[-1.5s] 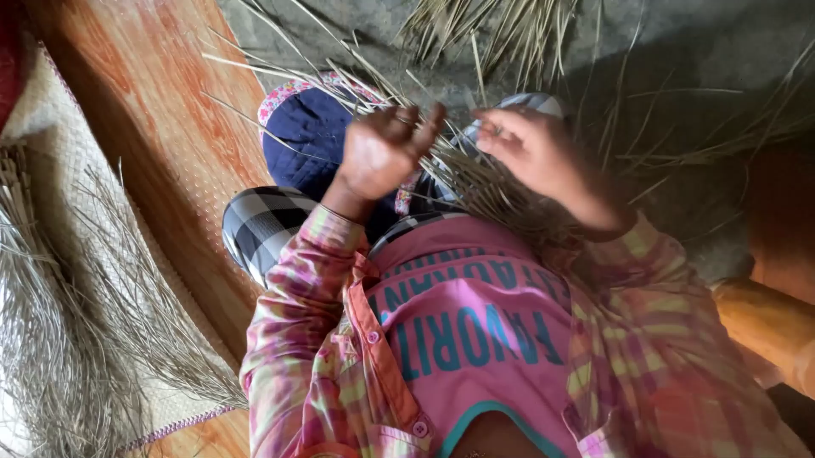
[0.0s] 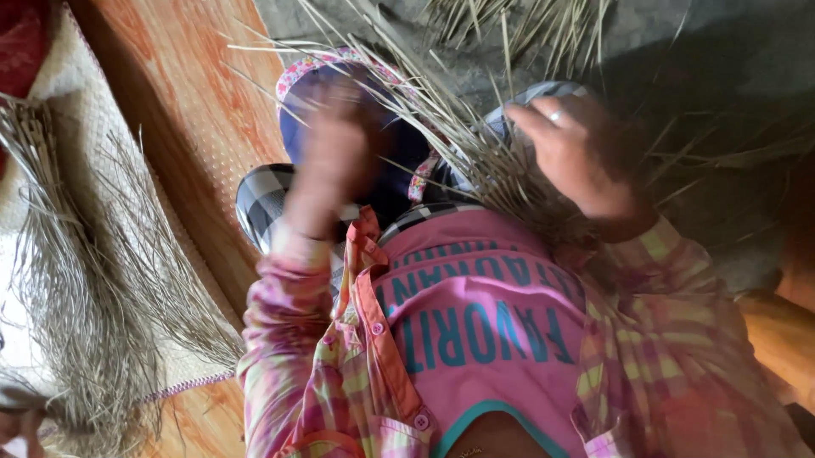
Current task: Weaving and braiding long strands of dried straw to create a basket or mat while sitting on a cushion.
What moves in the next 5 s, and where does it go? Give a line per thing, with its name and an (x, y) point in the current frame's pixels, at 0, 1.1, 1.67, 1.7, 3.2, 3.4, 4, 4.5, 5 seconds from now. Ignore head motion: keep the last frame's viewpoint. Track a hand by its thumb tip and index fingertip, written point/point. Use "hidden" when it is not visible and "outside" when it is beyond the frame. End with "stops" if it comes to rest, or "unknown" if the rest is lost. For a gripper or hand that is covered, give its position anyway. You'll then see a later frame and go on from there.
single dried straw strand: hidden (480, 134) (444, 167) (444, 168) (469, 177) (459, 190) (492, 160) (442, 135) (437, 178)
left hand: (365, 147)/(369, 121) (472, 142)/(465, 145) (355, 173)/(358, 167) (351, 176)/(355, 169) (236, 132)/(219, 93) (364, 133)/(372, 138) (489, 174)/(493, 166) (348, 113)/(347, 129) (337, 161)/(336, 163)
right hand: (532, 110)/(508, 112) (490, 138)/(487, 132) (537, 164)/(535, 166) (540, 165)/(534, 165) (528, 165)/(517, 167) (518, 158)/(506, 153) (503, 163)/(503, 162) (527, 149)/(530, 150) (516, 178)/(520, 176)

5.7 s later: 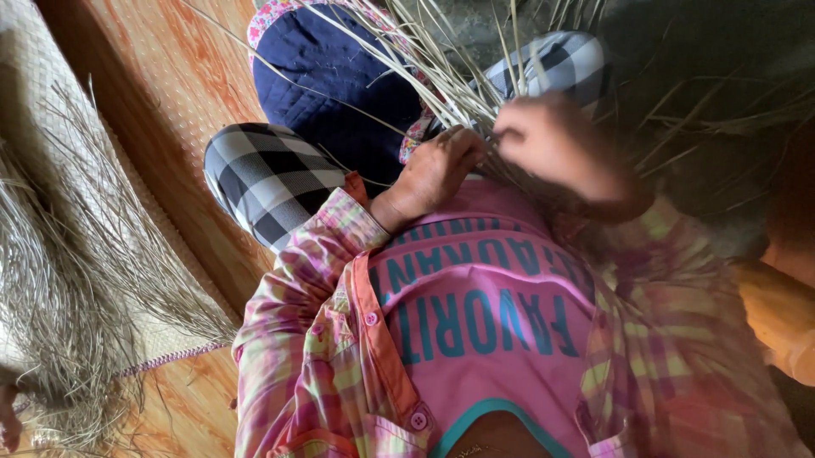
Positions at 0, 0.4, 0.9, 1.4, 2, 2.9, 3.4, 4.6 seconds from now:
partly woven straw bundle: (484, 125) (493, 127) (489, 132) (491, 130) (496, 115) (489, 92) (498, 96) (500, 107)
left hand: (487, 157)/(485, 151) (479, 150)/(473, 152) (476, 167)/(472, 167) (482, 157)/(481, 157) (496, 143)/(498, 141) (492, 120)/(490, 123) (494, 123)/(498, 119) (482, 129)/(486, 125)
right hand: (506, 137)/(497, 134) (591, 48)/(589, 47) (514, 136)/(501, 114) (515, 136)/(518, 135) (525, 116)/(526, 116) (491, 102)/(501, 103) (500, 137)/(518, 140) (493, 149)/(509, 147)

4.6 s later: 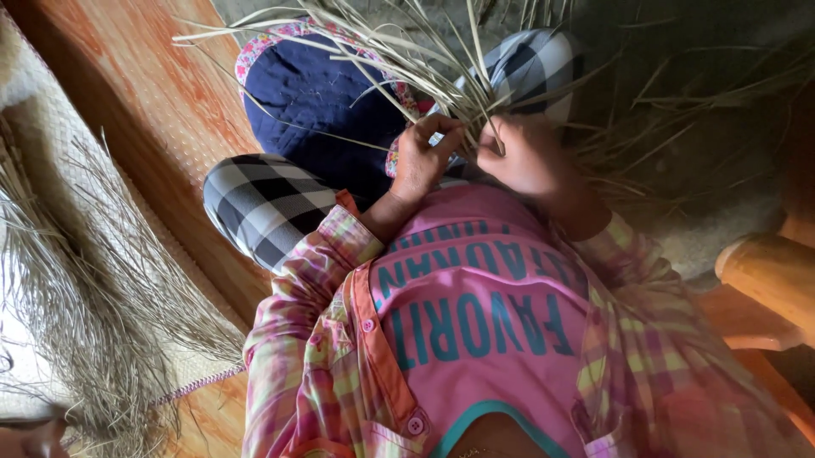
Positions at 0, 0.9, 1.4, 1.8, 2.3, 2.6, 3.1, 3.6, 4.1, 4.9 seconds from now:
left hand: (459, 133)/(463, 128) (459, 134)/(456, 141) (465, 134)/(458, 134) (452, 136)/(445, 138) (464, 139)/(462, 138) (461, 141)/(458, 144) (466, 137)/(458, 144) (473, 150)/(460, 141) stops
right hand: (473, 151)/(489, 147) (474, 125)/(483, 132) (486, 138)/(493, 127) (467, 146)/(484, 153) (466, 121)/(479, 118) (475, 130)/(488, 133) (481, 152)/(511, 160) (471, 156)/(483, 155) (487, 148)/(500, 149) (497, 166)/(519, 165)

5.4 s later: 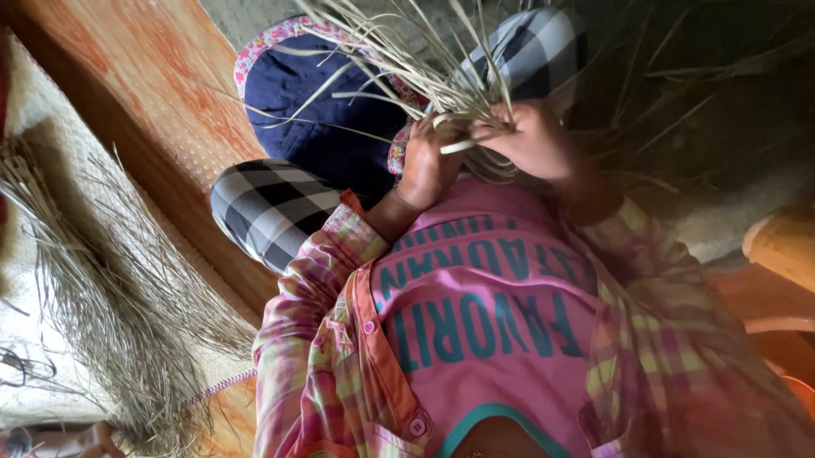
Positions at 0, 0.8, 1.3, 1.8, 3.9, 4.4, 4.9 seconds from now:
partly woven straw bundle: (458, 108) (447, 120) (462, 109) (474, 119) (463, 123) stops
single dried straw strand: hidden hidden hidden hidden (476, 37) (368, 112) (442, 23)
left hand: (474, 139)/(467, 136) (469, 140)/(464, 127) (471, 145)/(473, 131) (378, 60)/(368, 47) (390, 85)/(400, 82) (379, 97)/(391, 77) (349, 92)/(350, 117)
right hand: (472, 133)/(487, 144) (494, 167)/(504, 158) (465, 212)/(460, 196) (509, 184)/(511, 185) outside (458, 55)/(446, 47) outside

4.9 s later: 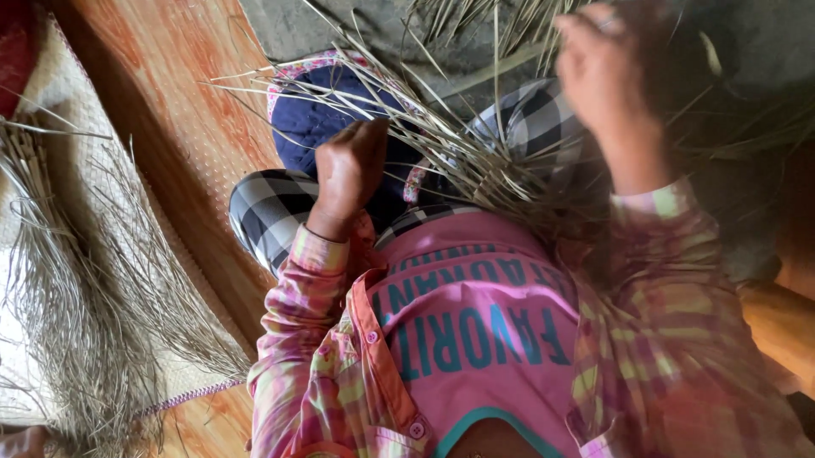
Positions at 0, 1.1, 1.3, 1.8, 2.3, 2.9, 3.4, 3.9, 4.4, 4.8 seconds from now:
single dried straw strand: (471, 80) (450, 139) (446, 150) (413, 151) (398, 117) (386, 142) (358, 146) (382, 133) (375, 144) (381, 144)
left hand: (379, 126)/(376, 147) (402, 167)/(407, 161) (423, 159)/(429, 151) (332, 153)/(332, 154) (224, 145)/(229, 146) (307, 51)/(328, 31) (211, 56)/(219, 36) (197, 87)/(206, 93) (201, 104)/(208, 102) (218, 105)/(222, 107)
right hand: (576, 45)/(557, 18) (515, 77)/(516, 97) (456, 154)/(464, 149) (496, 152)/(498, 153) (552, 100)/(544, 106) (430, 198)/(438, 202) (478, 209)/(476, 208) (513, 148)/(514, 149) (508, 162)/(503, 163) (519, 150)/(516, 147)

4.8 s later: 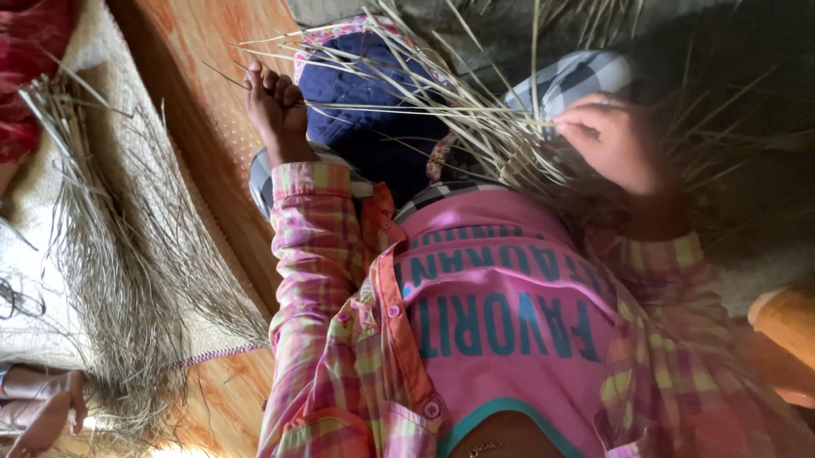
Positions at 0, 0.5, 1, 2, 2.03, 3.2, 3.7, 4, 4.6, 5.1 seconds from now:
partly woven straw bundle: (503, 140) (503, 140) (503, 140) (503, 140) (503, 140) (503, 140) (503, 140) (443, 111) (439, 95) (440, 101)
single dried straw strand: (414, 112) (421, 111) (426, 76) (452, 95) (449, 95) (467, 89) (443, 103) hidden hidden hidden
left hand: (251, 66)/(255, 68) (246, 67)/(245, 50) (295, 57)/(238, 56) (447, 115)/(446, 102) (445, 115)/(444, 102) (447, 140)/(447, 140) (446, 115)/(443, 119) (437, 114)/(442, 97) (430, 116)/(438, 111) (439, 127)/(437, 131)
right hand: (561, 123)/(557, 119) (565, 121)/(562, 117) (571, 120)/(569, 117) (455, 101)/(453, 106) (452, 99)/(451, 106) (518, 66)/(513, 62) (452, 95)/(448, 95) (473, 90)/(465, 94) (455, 109)/(449, 103) (450, 125)/(447, 117)

